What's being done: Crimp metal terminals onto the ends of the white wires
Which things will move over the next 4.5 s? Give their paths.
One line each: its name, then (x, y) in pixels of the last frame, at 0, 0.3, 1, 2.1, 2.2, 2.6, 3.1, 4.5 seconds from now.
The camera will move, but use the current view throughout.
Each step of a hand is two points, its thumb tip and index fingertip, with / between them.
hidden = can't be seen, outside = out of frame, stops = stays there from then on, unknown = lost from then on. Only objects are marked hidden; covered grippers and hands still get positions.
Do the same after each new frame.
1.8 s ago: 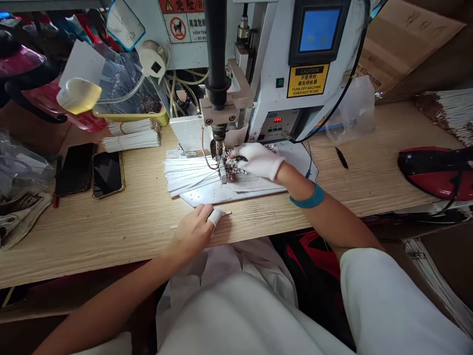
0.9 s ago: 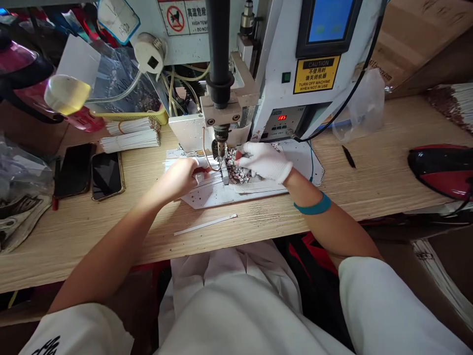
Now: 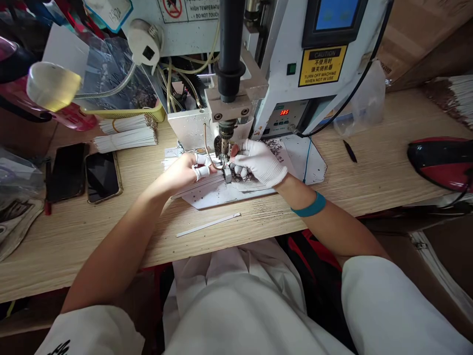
flat white wire: (209, 169) (210, 170) (211, 169) (215, 217) stops
left hand: (216, 171)/(213, 175) (218, 171)/(211, 175) (219, 170)/(211, 175) (213, 197)/(214, 201) (206, 177)/(208, 175) (206, 175)/(208, 177) (217, 173)/(212, 171) (216, 183)/(210, 183)
right hand: (231, 160)/(233, 154) (229, 165)/(231, 160) (228, 167)/(231, 161) (237, 162)/(232, 160) (236, 163)/(233, 162) (234, 162)/(233, 159) (230, 165)/(230, 160) (245, 153)/(243, 149)

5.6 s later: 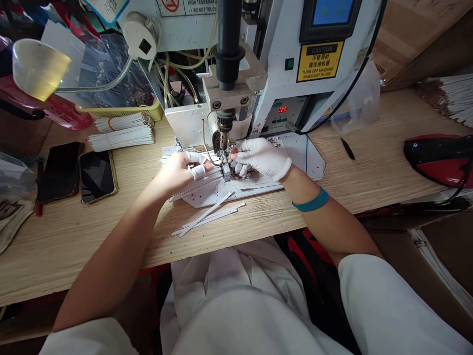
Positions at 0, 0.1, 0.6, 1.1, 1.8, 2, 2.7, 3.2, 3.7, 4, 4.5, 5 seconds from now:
flat white wire: (208, 168) (208, 168) (210, 168) (210, 169) (214, 192) (225, 204) (210, 214) hidden hidden hidden hidden hidden
flat white wire: hidden hidden hidden hidden hidden hidden (207, 172) (209, 169) (210, 169) (210, 168) (211, 168) (212, 215)
left hand: (213, 167)/(208, 172) (214, 168)/(209, 173) (217, 170)/(209, 173) (213, 170)/(205, 175) (215, 195)/(211, 199) (211, 210)/(215, 213) (205, 177)/(206, 178) (217, 170)/(211, 173) (215, 169)/(209, 173) (214, 168)/(209, 172) (214, 168)/(208, 172) (207, 191)/(211, 193)
right hand: (227, 158)/(233, 159) (228, 160)/(231, 157) (228, 162)/(228, 158) (229, 163)/(229, 157) (240, 169)/(235, 168) (242, 151)/(238, 150) (233, 157)/(234, 153) (229, 163)/(229, 158) (228, 163)/(230, 157) (228, 163)/(231, 157) (229, 161)/(233, 154) (242, 149)/(238, 148)

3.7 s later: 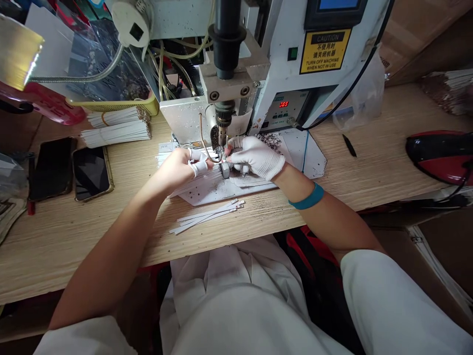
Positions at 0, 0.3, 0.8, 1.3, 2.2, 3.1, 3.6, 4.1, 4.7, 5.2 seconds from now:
flat white wire: (208, 166) (209, 165) (210, 165) (211, 213) hidden hidden hidden hidden hidden hidden
flat white wire: hidden hidden hidden hidden (204, 166) (208, 165) (210, 166) (210, 166) (208, 185) hidden
left hand: (214, 165)/(207, 170) (212, 165)/(207, 169) (213, 164)/(206, 169) (205, 188)/(209, 191) (199, 168)/(206, 165) (214, 166)/(208, 169) (214, 167)/(208, 172) (215, 169)/(208, 171) (201, 191)/(206, 192) (176, 176)/(187, 174)
right hand: (227, 159)/(229, 153) (227, 160)/(230, 153) (228, 158)/(232, 150) (242, 145)/(237, 144) (239, 153)/(236, 155) (226, 158)/(229, 151) (225, 159)/(228, 153) (226, 159)/(230, 152) (243, 157)/(240, 155) (241, 154)/(238, 156)

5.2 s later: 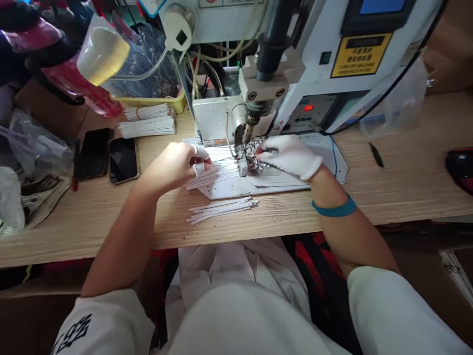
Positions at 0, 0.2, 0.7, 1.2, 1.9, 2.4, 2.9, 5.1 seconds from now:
flat white wire: hidden hidden (225, 164) (225, 165) (228, 162) (229, 162) (229, 161) (220, 197)
left hand: (200, 169)/(208, 168) (219, 170)/(222, 165) (228, 167)/(222, 165) (233, 167)/(225, 167) (236, 164)/(226, 168) (233, 162)/(228, 166) (234, 164)/(229, 167) (225, 197)/(227, 197)
right hand: (261, 153)/(258, 155) (263, 156)/(259, 157) (254, 164)/(249, 163) (254, 163)/(252, 162) (248, 158)/(250, 153) stops

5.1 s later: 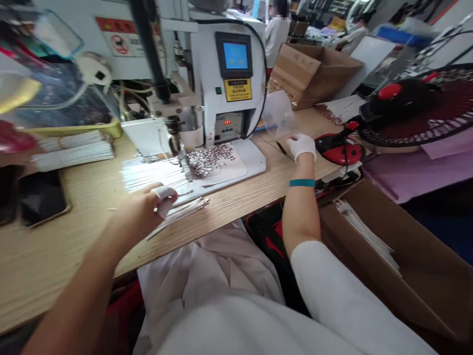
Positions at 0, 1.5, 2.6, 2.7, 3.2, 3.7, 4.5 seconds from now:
black pen-like tool: (282, 148) (196, 169) (274, 126) (272, 129) (265, 142) stops
left hand: (168, 200)/(172, 201) (177, 221)/(179, 217) (164, 183)/(167, 182) (171, 180)/(170, 181) (165, 177)/(173, 176) (176, 172)/(172, 178) (178, 172)/(174, 177)

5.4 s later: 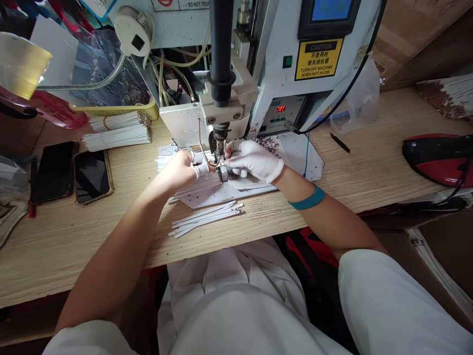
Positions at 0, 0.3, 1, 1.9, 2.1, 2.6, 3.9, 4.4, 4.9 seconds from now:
flat white wire: (208, 167) (210, 186) (207, 211) hidden hidden hidden hidden hidden hidden
flat white wire: hidden hidden (206, 175) (213, 196) (212, 191) (205, 171) (209, 168) stops
left hand: (214, 169)/(209, 171) (209, 191)/(208, 185) (196, 180)/(206, 178) (209, 202)/(214, 205) (212, 195)/(213, 197) (212, 173)/(204, 179) (215, 171)/(209, 172) stops
right hand: (227, 161)/(230, 154) (244, 162)/(240, 163) (242, 162)/(239, 160) (232, 163)/(232, 166) (237, 154)/(232, 155) (226, 158)/(229, 156) (224, 163)/(229, 156) (243, 147)/(240, 143) (227, 154)/(231, 161)

